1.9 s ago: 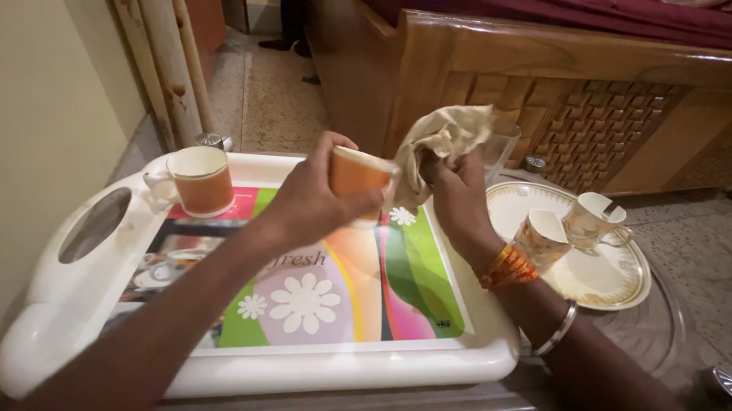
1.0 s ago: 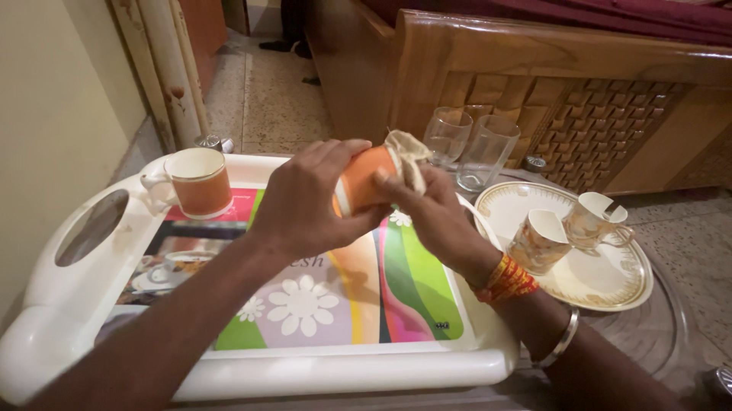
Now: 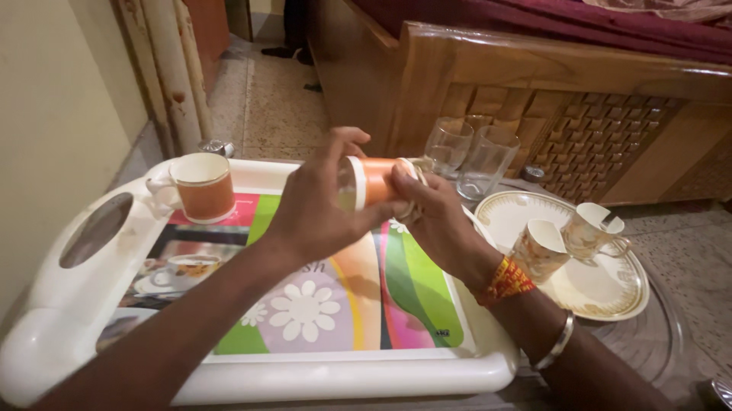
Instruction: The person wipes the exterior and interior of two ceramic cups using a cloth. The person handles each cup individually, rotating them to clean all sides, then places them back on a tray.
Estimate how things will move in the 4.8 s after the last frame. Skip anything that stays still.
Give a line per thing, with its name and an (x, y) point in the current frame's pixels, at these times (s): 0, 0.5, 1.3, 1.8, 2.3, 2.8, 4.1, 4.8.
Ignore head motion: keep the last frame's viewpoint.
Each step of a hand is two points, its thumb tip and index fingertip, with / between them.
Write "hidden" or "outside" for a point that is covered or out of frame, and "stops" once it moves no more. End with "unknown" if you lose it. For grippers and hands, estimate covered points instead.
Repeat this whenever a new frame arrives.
orange and white ceramic cup: (377, 187) (375, 176) (354, 184) (377, 208) (369, 213) (372, 204) (369, 204) (366, 177)
beige wiping cloth: (416, 185) (418, 182) (419, 171) (386, 174) (391, 184) (394, 161) (360, 144) (398, 171)
left hand: (403, 211)/(364, 138) (388, 203)/(363, 154) (335, 177)/(334, 151) (342, 197)/(359, 135) (366, 226)/(369, 143) (401, 237)/(364, 162) (381, 181)/(378, 175) (358, 167)/(386, 180)
right hand: (398, 164)/(382, 181) (400, 165)/(380, 178) (419, 154)/(416, 160) (356, 244)/(366, 185) (388, 185)/(370, 190) (401, 172)/(399, 164) (391, 176)/(367, 147) (408, 181)/(400, 150)

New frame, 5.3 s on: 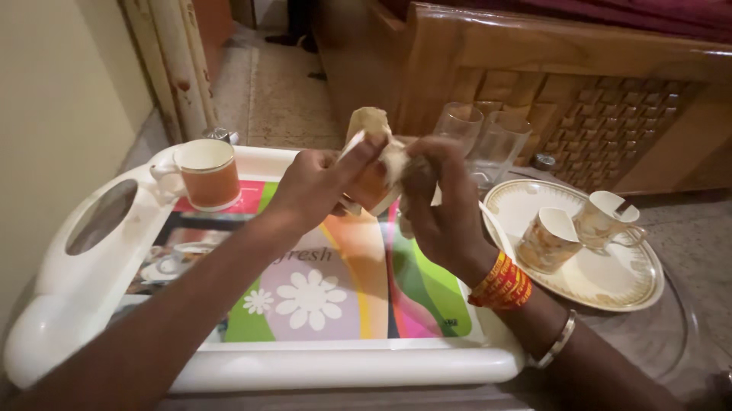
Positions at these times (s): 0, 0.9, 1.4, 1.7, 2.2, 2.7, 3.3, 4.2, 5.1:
orange and white ceramic cup: (372, 177) (369, 188) (405, 168) (385, 162) (366, 184) (376, 181) (382, 176) (366, 160) (357, 162)
beige wiping cloth: (375, 135) (391, 145) (424, 209) (416, 162) (365, 160) (377, 148) (393, 147) (413, 155) (400, 187)
left hand: (372, 143)/(366, 186) (382, 181)/(381, 180) (382, 163)/(385, 185) (372, 158)/(362, 173) (357, 166)/(363, 163) (378, 182)/(376, 171) (366, 167)/(378, 171) (392, 175)/(382, 159) (376, 161)/(342, 144)
right hand: (408, 169)/(412, 146) (369, 214)/(382, 144) (435, 150)/(419, 139) (428, 172)/(410, 135) (403, 186)/(387, 172) (409, 183)/(396, 149) (415, 162)/(406, 151) (402, 171)/(398, 141) (396, 191)/(397, 135)

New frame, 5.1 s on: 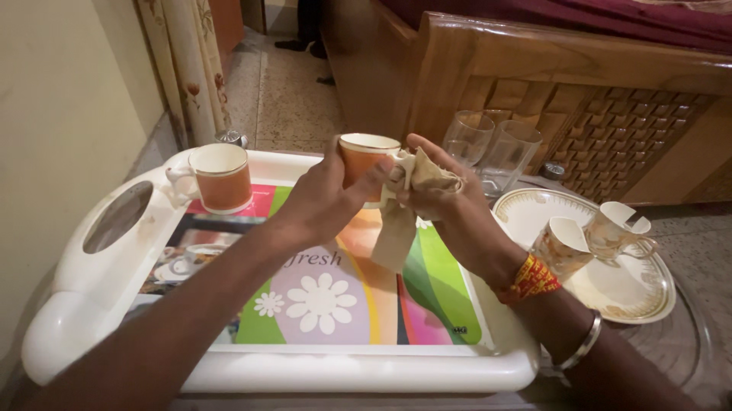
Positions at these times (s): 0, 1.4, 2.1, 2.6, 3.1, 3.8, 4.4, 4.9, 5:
orange and white ceramic cup: (369, 167) (364, 168) (371, 197) (366, 197) (370, 197) (371, 189) (382, 197) (377, 191) (382, 188)
beige wiping cloth: (412, 192) (403, 186) (392, 191) (404, 180) (399, 168) (403, 145) (393, 148) (400, 157) (408, 150)
left hand: (389, 166)/(354, 148) (385, 161)/(365, 149) (372, 172)/(361, 175) (355, 183)/(341, 184) (362, 172)/(358, 164) (347, 177)/(346, 167) (398, 224)/(392, 168) (388, 225)/(381, 165) (388, 225)/(386, 166)
right hand: (408, 196)/(409, 141) (377, 232)/(391, 145) (383, 238)/(381, 163) (396, 206)/(385, 156) (405, 186)/(390, 174) (374, 210)/(387, 139) (415, 189)/(393, 152) (425, 189)/(400, 158) (417, 189)/(405, 155)

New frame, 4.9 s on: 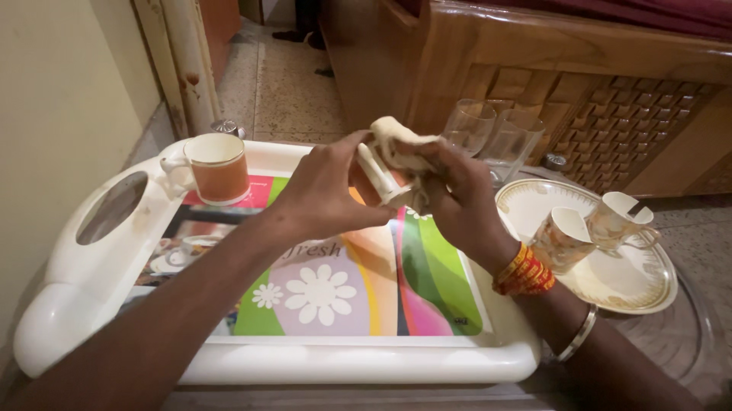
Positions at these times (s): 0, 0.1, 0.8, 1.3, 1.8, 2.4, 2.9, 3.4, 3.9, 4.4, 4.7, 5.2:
orange and white ceramic cup: (380, 180) (384, 177) (387, 182) (380, 196) (374, 195) (382, 192) (383, 180) (374, 173) (380, 151) (395, 158) (390, 159) (379, 181)
beige wiping cloth: (403, 146) (411, 139) (418, 143) (410, 179) (401, 170) (419, 158) (399, 156) (386, 169) (411, 142) (413, 123) (408, 127) (395, 182)
left hand: (391, 215)/(384, 154) (390, 216)/(388, 156) (385, 222)/(388, 144) (386, 232)/(383, 175) (388, 228)/(388, 164) (391, 226)/(387, 157) (388, 220)/(385, 142) (387, 211)/(381, 136) (389, 190)/(378, 115) (403, 195)/(393, 119) (399, 188)/(386, 121) (403, 220)/(391, 156)
right hand: (428, 178)/(403, 147) (420, 179)/(408, 144) (421, 171)/(412, 146) (418, 173)/(419, 165) (415, 189)/(408, 186) (410, 180)/(411, 147) (416, 180)/(406, 168) (407, 191)/(395, 182) (418, 193)/(410, 136) (434, 153)/(414, 139) (408, 175)/(406, 132) (410, 207)/(385, 159)

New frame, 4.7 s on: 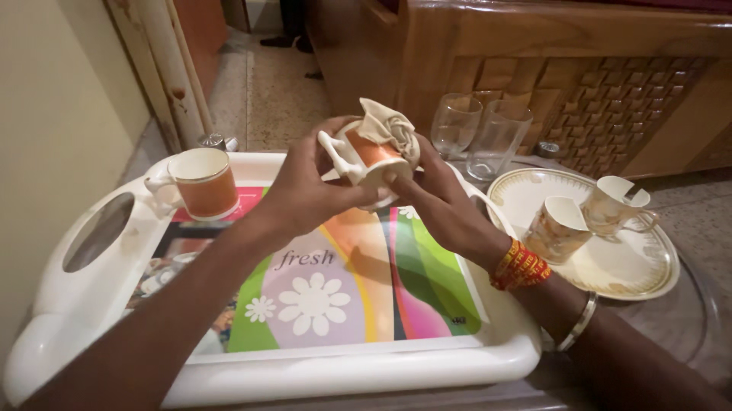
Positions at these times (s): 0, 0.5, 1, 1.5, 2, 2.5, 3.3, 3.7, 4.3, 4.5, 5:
orange and white ceramic cup: (373, 161) (364, 184) (363, 160) (359, 167) (356, 181) (344, 164) (372, 190) (368, 198) (367, 184) (368, 202) (379, 178)
beige wiping cloth: (389, 128) (379, 184) (370, 237) (408, 137) (367, 152) (379, 156) (392, 167) (381, 186) (391, 171) (358, 171) (413, 185)
left hand: (383, 190)/(367, 123) (390, 222)/(375, 158) (382, 188)/(358, 129) (388, 208)/(361, 153) (389, 213)/(368, 166) (384, 182)/(352, 147) (398, 234)/(388, 164) (388, 240)/(371, 186) (390, 225)/(366, 174) (385, 246)/(364, 200) (400, 226)/(375, 147)
right hand: (393, 176)/(388, 132) (397, 208)/(367, 161) (392, 208)/(375, 172) (417, 161)/(421, 119) (387, 217)/(380, 155) (384, 196)/(396, 121) (394, 193)/(376, 149) (384, 211)/(358, 151) (392, 204)/(380, 154) (394, 226)/(360, 174) (404, 184)/(389, 160)

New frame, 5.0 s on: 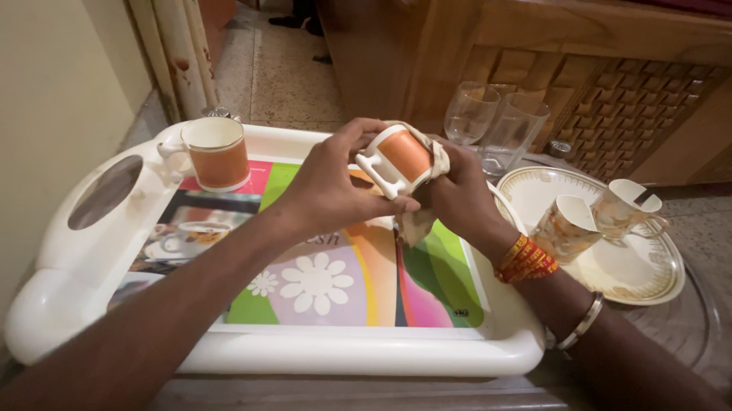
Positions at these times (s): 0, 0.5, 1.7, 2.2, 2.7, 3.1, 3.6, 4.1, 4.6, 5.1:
orange and white ceramic cup: (397, 160) (387, 199) (398, 172) (381, 218) (385, 190) (400, 175) (381, 137) (398, 152) (396, 152) (395, 170)
beige wiping cloth: (428, 171) (383, 166) (439, 150) (373, 178) (404, 163) (433, 199) (431, 175) (429, 192) (424, 205) (446, 102)
left hand: (415, 211)/(395, 128) (412, 228)/(408, 185) (417, 223)/(394, 143) (401, 206)/(402, 181) (406, 240)/(377, 147) (403, 222)/(382, 122) (387, 161)/(375, 148) (402, 198)/(400, 116) (407, 167)/(387, 129) (406, 205)/(385, 145)
right hand: (419, 169)/(406, 144) (389, 186)/(381, 150) (397, 181)/(401, 147) (384, 203)/(377, 176) (390, 194)/(379, 148) (406, 175)/(395, 168) (453, 124)/(402, 137) (392, 178)/(395, 158) (420, 135)/(403, 156) (425, 143)/(442, 90)

